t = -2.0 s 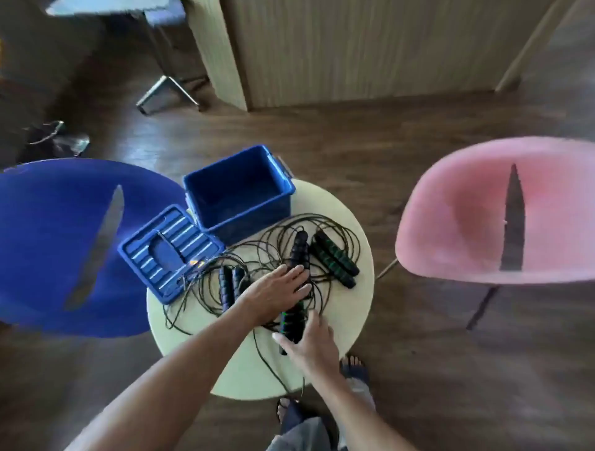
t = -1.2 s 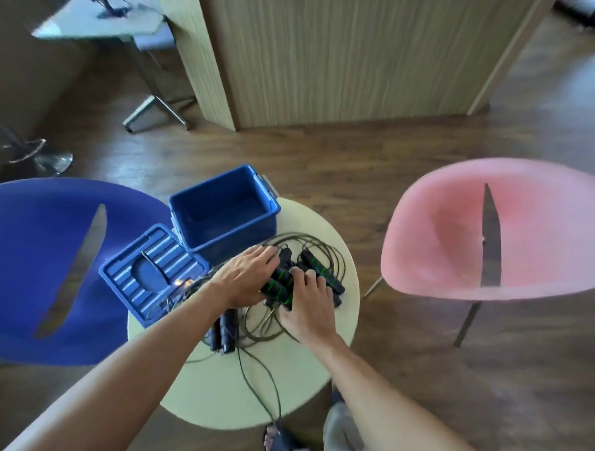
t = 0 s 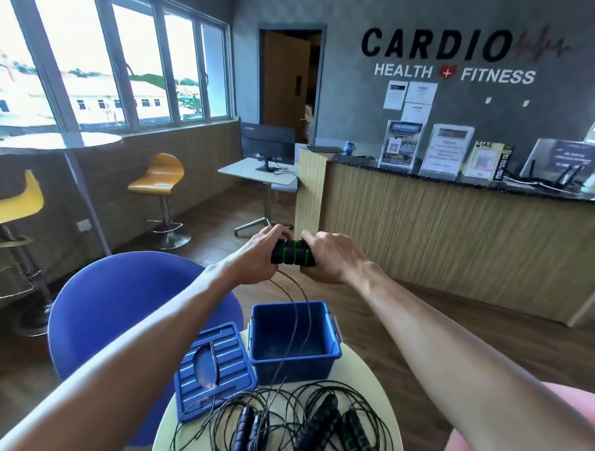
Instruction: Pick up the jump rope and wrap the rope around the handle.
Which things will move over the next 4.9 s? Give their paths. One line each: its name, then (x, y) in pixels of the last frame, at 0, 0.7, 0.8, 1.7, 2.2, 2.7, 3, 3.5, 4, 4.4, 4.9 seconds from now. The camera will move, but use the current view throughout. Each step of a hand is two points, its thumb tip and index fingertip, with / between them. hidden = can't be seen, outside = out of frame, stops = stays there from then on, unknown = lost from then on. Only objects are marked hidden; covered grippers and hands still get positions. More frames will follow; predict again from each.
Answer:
jump rope with black and green handles: (293, 253) (293, 246) (293, 244) (308, 223) (301, 242) (301, 302) (291, 270) (308, 291) (311, 293) (309, 294) (299, 280)
left hand: (269, 263)/(288, 240) (275, 253)/(288, 234) (279, 253)/(283, 227) (331, 271)/(323, 276) (330, 295)/(325, 319) (317, 281)/(291, 279) (324, 279)/(325, 284) (315, 296)/(302, 301) (305, 292)/(290, 282) (302, 268)/(301, 287) (315, 285)/(321, 306)
right hand: (303, 262)/(307, 244) (316, 250)/(310, 242) (316, 248)/(311, 242) (296, 249)/(324, 242) (316, 266)/(321, 259) (328, 307)/(324, 276) (328, 289)/(330, 272) (331, 292)/(328, 288) (340, 296)/(330, 291) (336, 296)/(325, 277) (318, 288)/(315, 260)

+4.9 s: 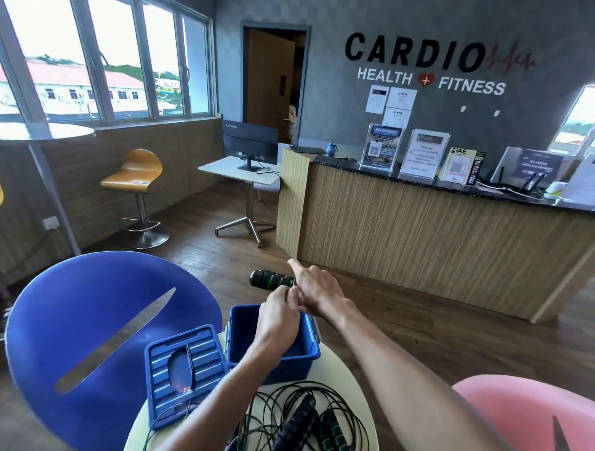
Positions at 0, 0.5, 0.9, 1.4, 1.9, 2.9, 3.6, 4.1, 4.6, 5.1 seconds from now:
jump rope with black and green handles: (277, 281) (272, 290) (277, 283) (258, 311) (253, 360) (282, 299) (292, 292) (283, 298) (263, 321) (269, 355)
left hand: (292, 286)/(298, 307) (294, 288)/(298, 302) (291, 319)/(291, 345) (263, 325)/(262, 329) (254, 327)/(252, 335) (296, 325)/(299, 345) (294, 313)/(303, 332) (288, 340)/(287, 368) (255, 331)/(260, 337) (284, 315)/(269, 317)
right hand: (296, 289)/(294, 261) (292, 295)/(294, 278) (305, 290)/(286, 261) (270, 333)/(250, 295) (250, 398)/(262, 334) (282, 312)/(280, 274) (295, 310)/(312, 287) (289, 325)/(302, 309) (253, 357)/(274, 330) (263, 386)/(278, 344)

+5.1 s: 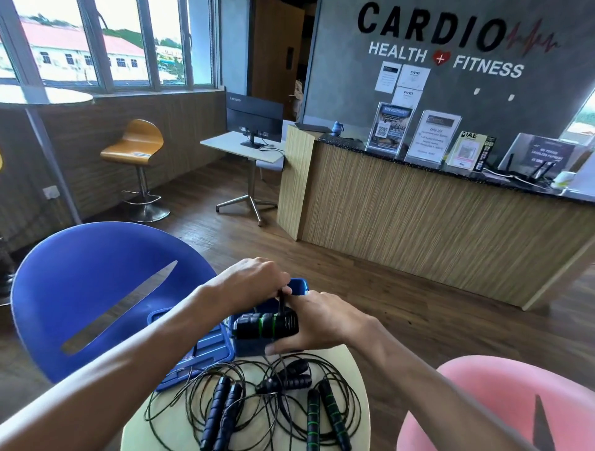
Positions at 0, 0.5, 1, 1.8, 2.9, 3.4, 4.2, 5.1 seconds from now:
jump rope with black and green handles: (271, 325) (299, 282) (299, 271) (302, 279) (294, 286) (289, 295) (296, 322) (312, 289)
left hand: (287, 287)/(273, 288) (299, 304)/(289, 311) (292, 283)/(295, 310) (296, 298)/(298, 322) (290, 329)/(278, 351) (285, 317)/(290, 331) (283, 297)/(279, 303) (308, 297)/(317, 315)
right hand: (265, 353)/(281, 315) (295, 292)/(301, 264) (295, 282)/(306, 257) (298, 296)/(313, 288) (296, 311)/(298, 279) (280, 324)/(296, 307) (287, 339)/(288, 303) (303, 304)/(328, 293)

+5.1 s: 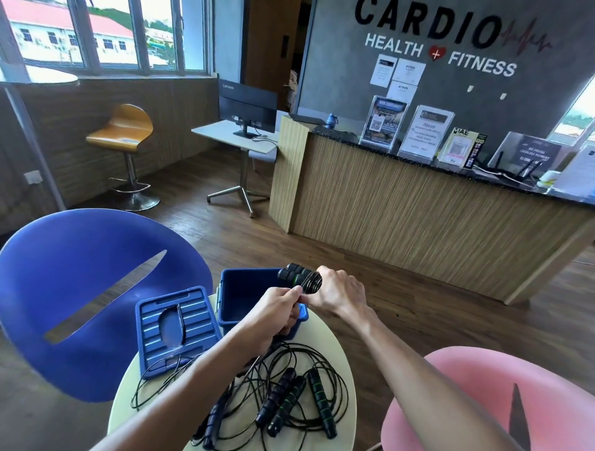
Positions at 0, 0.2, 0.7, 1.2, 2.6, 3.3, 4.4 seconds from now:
jump rope with black and green handles: (303, 278) (302, 277) (304, 274) (296, 272) (300, 269) (302, 275) (281, 296)
left hand: (299, 285)/(308, 303) (298, 291)/(304, 310) (297, 298)/(295, 322) (278, 310)/(266, 322) (295, 288)/(296, 302) (295, 281)/(296, 303) (262, 301)/(260, 303)
right hand: (294, 293)/(319, 282) (302, 293)/(319, 281) (300, 291)/(316, 286) (293, 294)/(298, 283) (297, 279)/(303, 242) (294, 286)/(308, 272) (269, 321)/(272, 311)

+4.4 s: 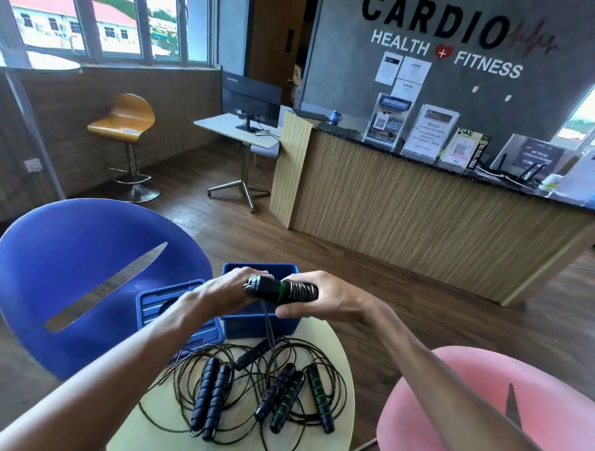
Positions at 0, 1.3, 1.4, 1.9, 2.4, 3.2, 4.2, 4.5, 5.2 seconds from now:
jump rope with black and green handles: (286, 291) (299, 273) (300, 273) (307, 270) (304, 267) (301, 267) (294, 309) (301, 290) (299, 281)
left hand: (266, 296)/(264, 298) (286, 274)/(289, 298) (286, 276)/(287, 300) (288, 280)/(282, 308) (279, 284)/(275, 311) (267, 288)/(258, 316) (287, 295)/(281, 294) (287, 288)/(277, 299) (276, 260)/(275, 282)
right hand: (275, 315)/(277, 305) (288, 284)/(309, 270) (289, 285)/(309, 269) (295, 281)/(314, 269) (293, 279)/(313, 264) (287, 282)/(300, 265) (281, 321)/(299, 292) (285, 302)/(308, 278) (292, 292)/(302, 269)

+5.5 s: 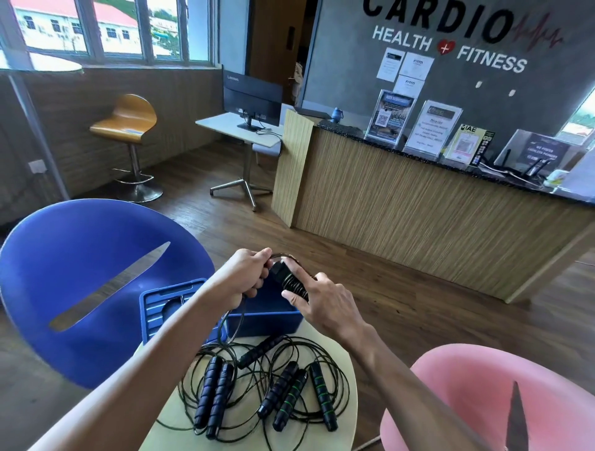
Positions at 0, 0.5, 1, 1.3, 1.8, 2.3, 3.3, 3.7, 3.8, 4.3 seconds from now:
jump rope with black and green handles: (291, 281) (293, 268) (282, 283) (282, 291) (284, 295) (266, 350) (265, 331) (265, 326) (264, 326) (259, 330)
left hand: (269, 246)/(271, 264) (274, 279)/(265, 303) (268, 295)/(259, 306) (266, 299)/(263, 306) (268, 318)/(268, 307) (248, 320)/(250, 320) (268, 288)/(275, 302) (279, 281)/(280, 291) (276, 280)/(276, 291) (256, 277)/(259, 288)
right hand: (284, 292)/(285, 255) (284, 275)/(287, 238) (271, 292)/(270, 254) (273, 304)/(267, 262) (276, 310)/(269, 264) (263, 361)/(243, 322) (259, 350)/(248, 311) (259, 340)/(256, 307) (258, 342)/(258, 310) (253, 349)/(246, 307)

